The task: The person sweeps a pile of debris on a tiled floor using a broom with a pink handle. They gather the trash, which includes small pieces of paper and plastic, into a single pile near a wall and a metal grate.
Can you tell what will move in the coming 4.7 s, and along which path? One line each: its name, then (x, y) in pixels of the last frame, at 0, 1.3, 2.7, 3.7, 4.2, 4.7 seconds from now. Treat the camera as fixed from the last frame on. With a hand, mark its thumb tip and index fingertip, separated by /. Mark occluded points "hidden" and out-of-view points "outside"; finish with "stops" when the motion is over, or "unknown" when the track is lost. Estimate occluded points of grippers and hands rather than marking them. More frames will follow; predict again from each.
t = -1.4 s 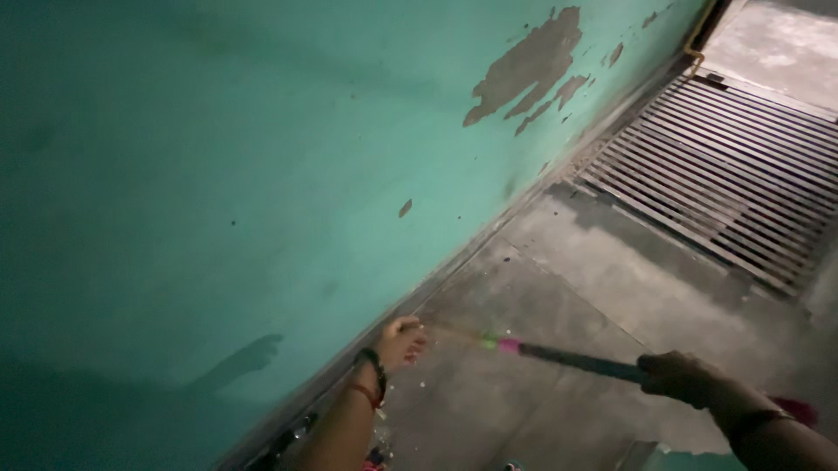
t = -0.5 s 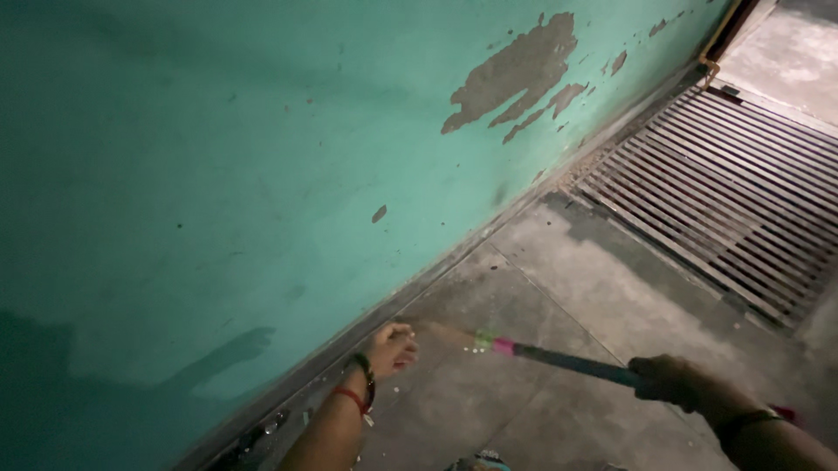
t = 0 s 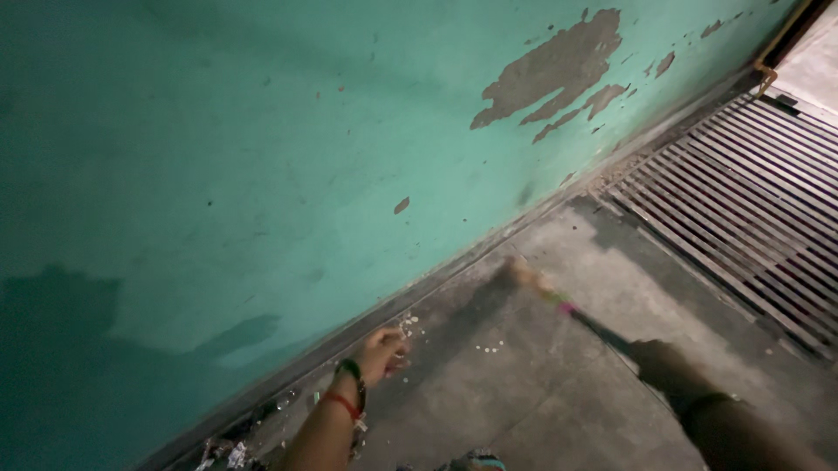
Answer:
broom with pink handle: (605, 335) (432, 312) (434, 244) (478, 280) (393, 292) (501, 338)
left hand: (401, 340)/(399, 334) (367, 298)/(367, 294) (416, 375)/(408, 379) outside outside outside
right hand: (638, 365)/(623, 345) (475, 299)/(463, 293) (439, 204)/(427, 208) (452, 243)/(442, 240) (383, 250)/(373, 255) (462, 302)/(459, 316)

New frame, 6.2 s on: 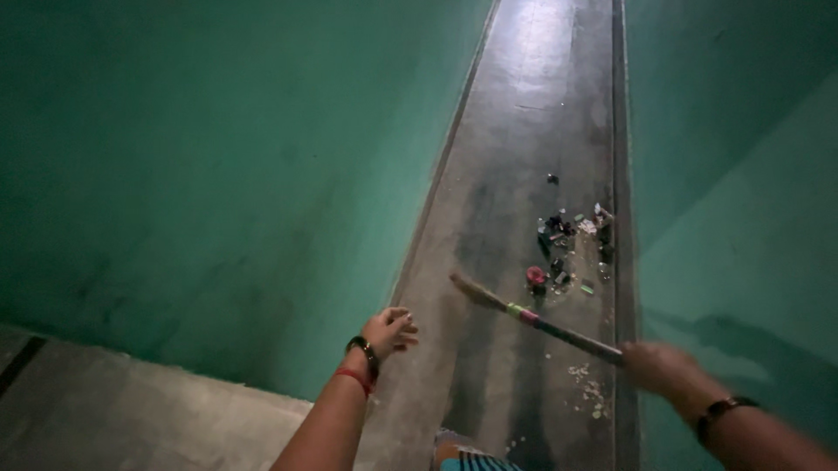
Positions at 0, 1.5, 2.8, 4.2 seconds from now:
broom with pink handle: (576, 340) (502, 359) (508, 321) (510, 367)
left hand: (407, 316)/(408, 312) (388, 353)/(390, 350) (415, 347)/(417, 340) (405, 358)/(407, 351)
right hand: (630, 371)/(640, 367) (492, 337)/(491, 342) (506, 348)/(508, 350) (494, 357)/(493, 363)

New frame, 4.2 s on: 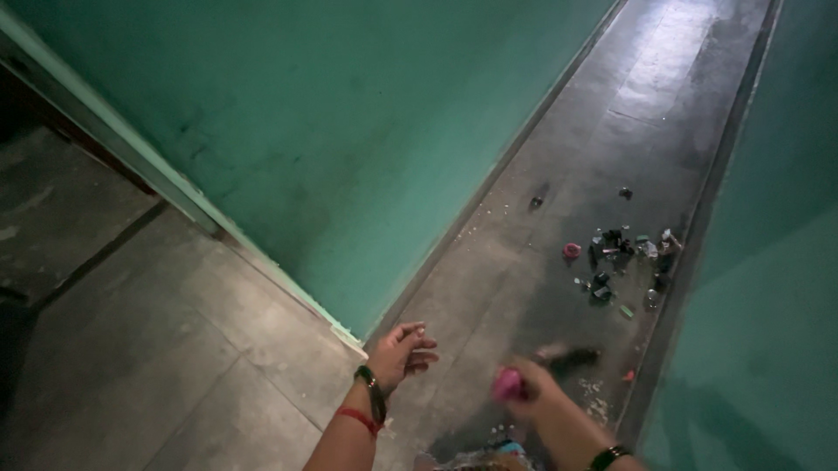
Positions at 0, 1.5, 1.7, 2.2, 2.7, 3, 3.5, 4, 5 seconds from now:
broom with pink handle: (526, 374) (609, 356) (606, 378) (581, 331) (583, 370) (570, 333) (548, 367) (582, 356) (582, 357)
pile of paper and plastic debris: (621, 262) (621, 262) (621, 262) (618, 244) stops
left hand: (418, 331)/(424, 327) (403, 347)/(410, 343) (417, 341)/(424, 335) (419, 341)/(424, 338) (418, 345)/(425, 342) (419, 345)/(424, 341) (416, 345)/(423, 344) (412, 343)/(419, 339) (435, 343)/(441, 339)
right hand: (512, 359)/(510, 365) (588, 362)/(581, 371) (595, 365)/(590, 370) (584, 361)/(582, 366) (564, 374)/(561, 379) (568, 364)/(572, 366) (528, 371)/(526, 376) (564, 358)/(558, 363) (616, 380)/(616, 379)

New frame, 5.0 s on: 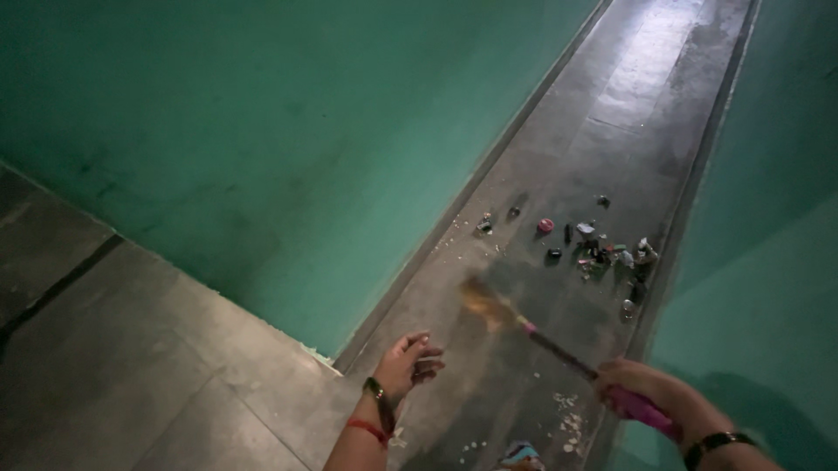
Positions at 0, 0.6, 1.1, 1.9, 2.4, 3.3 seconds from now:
broom with pink handle: (566, 357) (558, 392) (579, 356) (515, 316) (523, 274) (505, 197)
left hand: (423, 339)/(429, 335) (447, 343)/(452, 340) (433, 351)/(439, 346) (404, 288)/(409, 287) (420, 235)/(426, 239) (447, 209)/(447, 211)
right hand: (597, 380)/(597, 379) (600, 413)/(599, 406) (603, 402)/(600, 394) (565, 310)/(564, 300) (568, 279)/(577, 282) (551, 188)/(550, 186)

